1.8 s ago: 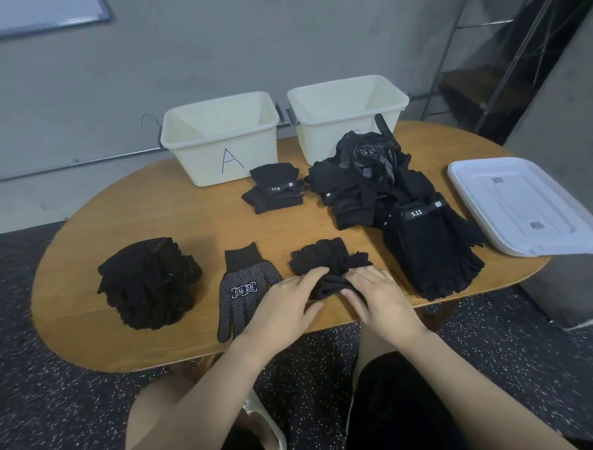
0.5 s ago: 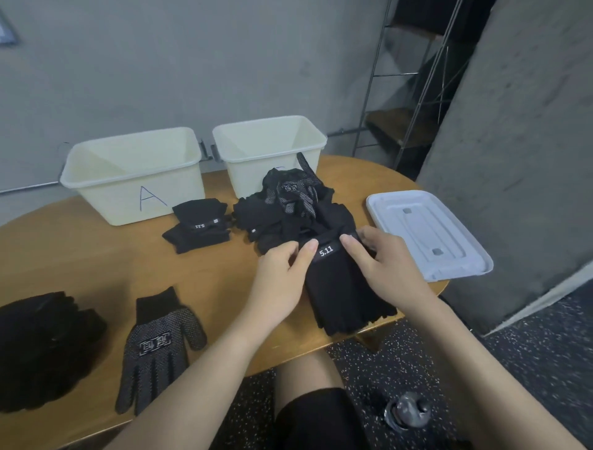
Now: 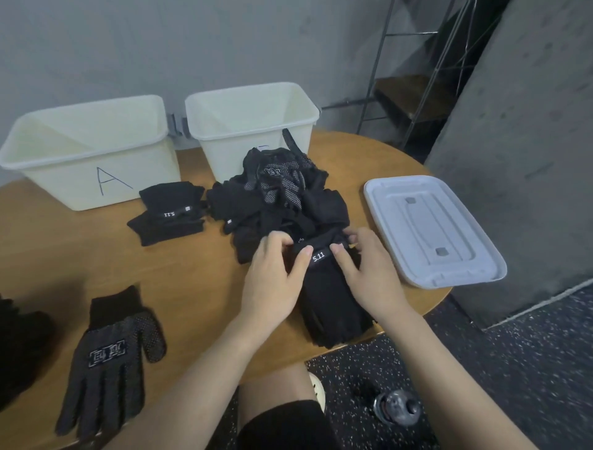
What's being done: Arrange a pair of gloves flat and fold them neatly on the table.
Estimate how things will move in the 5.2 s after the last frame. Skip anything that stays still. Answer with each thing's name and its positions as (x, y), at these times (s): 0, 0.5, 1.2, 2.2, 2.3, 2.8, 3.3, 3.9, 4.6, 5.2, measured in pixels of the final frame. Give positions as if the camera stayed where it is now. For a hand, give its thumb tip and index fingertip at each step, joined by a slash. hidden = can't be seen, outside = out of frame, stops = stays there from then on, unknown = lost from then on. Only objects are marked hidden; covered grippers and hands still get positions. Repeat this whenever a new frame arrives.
pair of black fingerless gloves: (332, 292) (327, 294) (347, 286) (360, 277) stops
black fingerless 5.11 glove: (172, 200) (172, 200) (172, 200) (172, 200) (172, 200) (172, 200) (170, 198) (136, 234) (162, 339) (207, 332)
left hand: (306, 248)/(297, 250) (301, 253)/(308, 249) (321, 244)/(325, 238) (117, 318)/(116, 288) (125, 327)/(116, 291) (136, 300)/(127, 268) (136, 300)/(127, 268) (106, 261)/(82, 219) (129, 312)/(135, 305) (174, 362)/(155, 357)
right hand: (334, 246)/(341, 234) (331, 253)/(331, 238) (348, 239)/(348, 222) (191, 276)/(191, 261) (179, 278)/(177, 267) (170, 223)/(163, 219) (175, 214)/(174, 213) (148, 221)/(148, 224) (159, 302)/(165, 294) (211, 290)/(212, 282)

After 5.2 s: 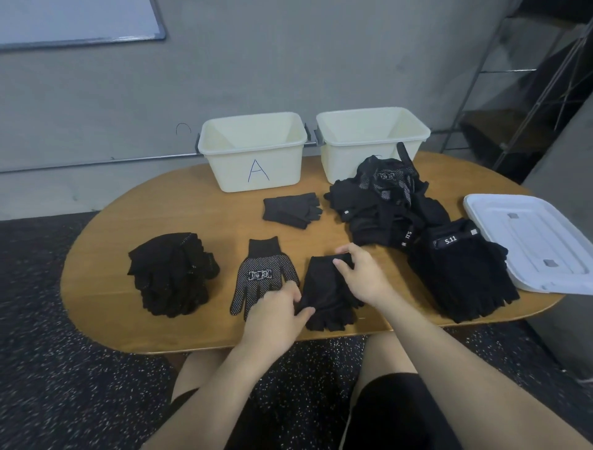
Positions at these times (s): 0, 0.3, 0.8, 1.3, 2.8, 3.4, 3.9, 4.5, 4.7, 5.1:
black fingerless 5.11 glove: (292, 210) (292, 210) (292, 210) (292, 210) (320, 243) (332, 251) (329, 281) (324, 278) (324, 280) (323, 283)
left hand: (313, 303)/(298, 298) (319, 291)/(319, 262) (319, 294)/(315, 260) (317, 277)/(314, 248) (314, 234)/(316, 223) (303, 240)/(307, 238) (313, 251)/(316, 254) (302, 253)/(303, 258) (310, 254)/(307, 261) (306, 264)/(303, 269)
right hand: (336, 259)/(336, 254) (333, 270)/(331, 251) (332, 309)/(333, 264) (335, 298)/(334, 251) (335, 233)/(331, 228) (348, 250)/(355, 213) (338, 250)/(335, 255) (340, 247)/(352, 257) (339, 251)/(355, 259) (334, 252)/(349, 258)

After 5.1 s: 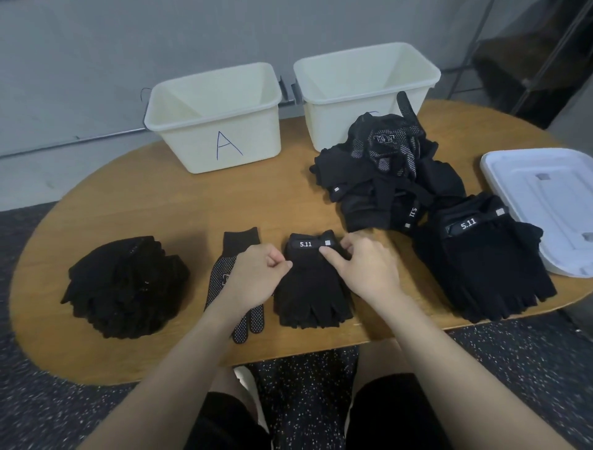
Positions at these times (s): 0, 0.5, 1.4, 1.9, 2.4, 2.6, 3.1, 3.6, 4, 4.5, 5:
black fingerless 5.11 glove: (311, 281) (312, 283) (262, 224) (233, 192) (230, 196) stops
black dotted knit glove: hidden hidden hidden hidden hidden hidden hidden (339, 167) (341, 165) (314, 178) (280, 238)
left hand: (289, 260)/(286, 267) (298, 252)/(285, 256) (240, 212)/(234, 205) (208, 193)/(206, 190) (208, 200)/(199, 192) (224, 198)/(213, 179) (235, 195)/(222, 179) (331, 175)/(326, 148) (328, 165)/(324, 164) (298, 165)/(293, 162) (229, 239)/(244, 217)
right hand: (322, 244)/(342, 246) (321, 258)/(337, 254) (268, 198)/(266, 194) (237, 173)/(237, 175) (234, 183)/(240, 170) (235, 194)/(233, 168) (255, 193)/(255, 169) (351, 199)/(358, 171) (347, 200)/(358, 173) (339, 198)/(334, 171) (318, 233)/(302, 235)

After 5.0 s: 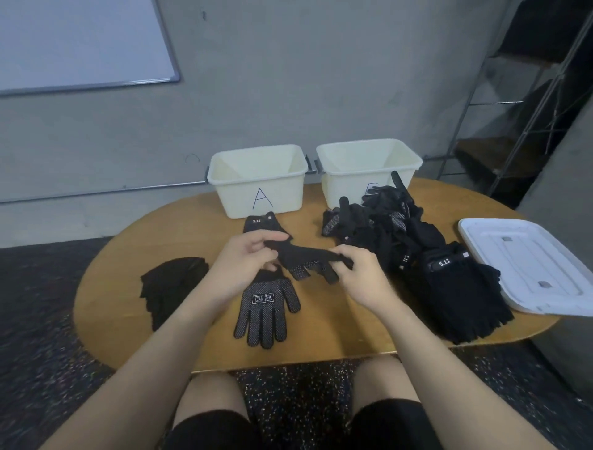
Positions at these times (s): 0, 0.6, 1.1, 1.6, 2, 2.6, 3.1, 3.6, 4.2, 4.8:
black dotted knit glove: (308, 260) (282, 295) (285, 290) (278, 301) (265, 306) (261, 297) (266, 299) (267, 302) (286, 304) (286, 304)
left hand: (275, 254)/(287, 241) (277, 267)/(273, 281) (273, 255)/(284, 274) (256, 287)/(263, 285) (244, 286)/(247, 290) (240, 282)/(242, 281) (245, 282)/(248, 279) (246, 285)/(248, 281) (287, 309)/(287, 285) (273, 301)/(270, 276)
right hand: (334, 261)/(322, 261) (308, 297)/(310, 292) (289, 287)/(286, 281) (298, 273)/(286, 278) (284, 273)/(277, 280) (275, 271)/(272, 280) (279, 273)/(282, 280) (283, 275)/(290, 278) (296, 304)/(291, 286) (280, 336)/(290, 288)

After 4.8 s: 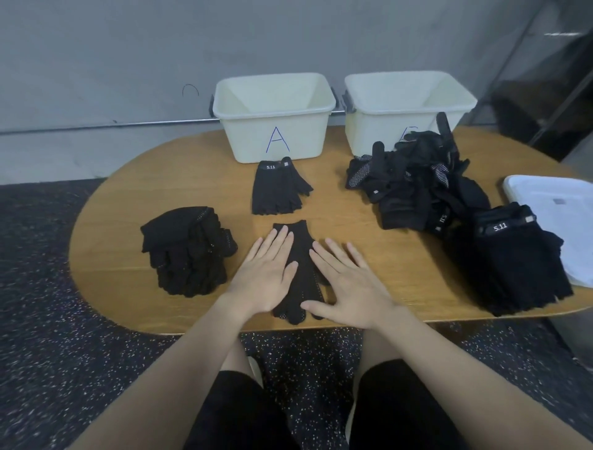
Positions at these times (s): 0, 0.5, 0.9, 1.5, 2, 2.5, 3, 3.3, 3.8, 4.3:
black fingerless glove with cuff: hidden hidden hidden (392, 167) (400, 166) (404, 158) (384, 262) (379, 297) (380, 272) (383, 276)
left hand: (293, 259)/(289, 231) (316, 262)/(311, 232) (338, 258)/(322, 221) (397, 228)/(392, 208) (390, 172)/(386, 172) (379, 141)/(379, 150) (364, 253)/(366, 245) (372, 328)/(378, 310) (387, 305)/(384, 274) (365, 204)/(366, 181)
right hand: (303, 299)/(312, 246) (327, 323)/(327, 275) (381, 268)/(383, 245) (414, 259)/(416, 244) (414, 258)/(412, 246) (412, 255)/(410, 241) (409, 259)/(398, 267) (399, 279)/(395, 274) (392, 265)/(393, 245) (391, 214)/(396, 197)

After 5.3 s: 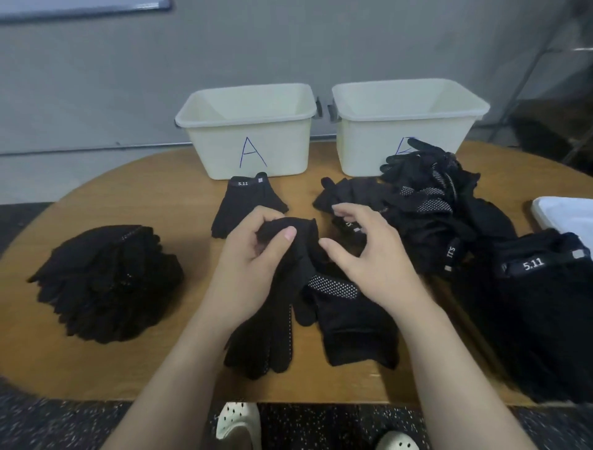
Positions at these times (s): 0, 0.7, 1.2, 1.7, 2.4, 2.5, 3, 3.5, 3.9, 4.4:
black dotted knit glove: (264, 329) (264, 329) (264, 329) (264, 329) (264, 329) (264, 329) (264, 329) (235, 315) (232, 323) (224, 329)
black dotted knit glove: (298, 260) (262, 241) (290, 234) (286, 262) (313, 312) (319, 313) (328, 316) (321, 341) stops
left hand: (290, 227)/(293, 229) (213, 224)/(219, 225) (288, 273)/(273, 228) (255, 227)/(273, 221) (279, 267)/(288, 274) (270, 269)/(282, 273) (244, 259)/(255, 263) (239, 263)/(247, 237) (233, 269)/(228, 267) (215, 292)/(221, 281)
right hand: (321, 245)/(331, 208) (305, 236)/(300, 229) (296, 224)/(292, 221) (310, 234)/(315, 213) (321, 284)/(314, 286) (324, 283)/(326, 292) (324, 287)/(330, 272) (267, 274)/(267, 263) (252, 281)/(258, 258) (260, 288)/(261, 273)

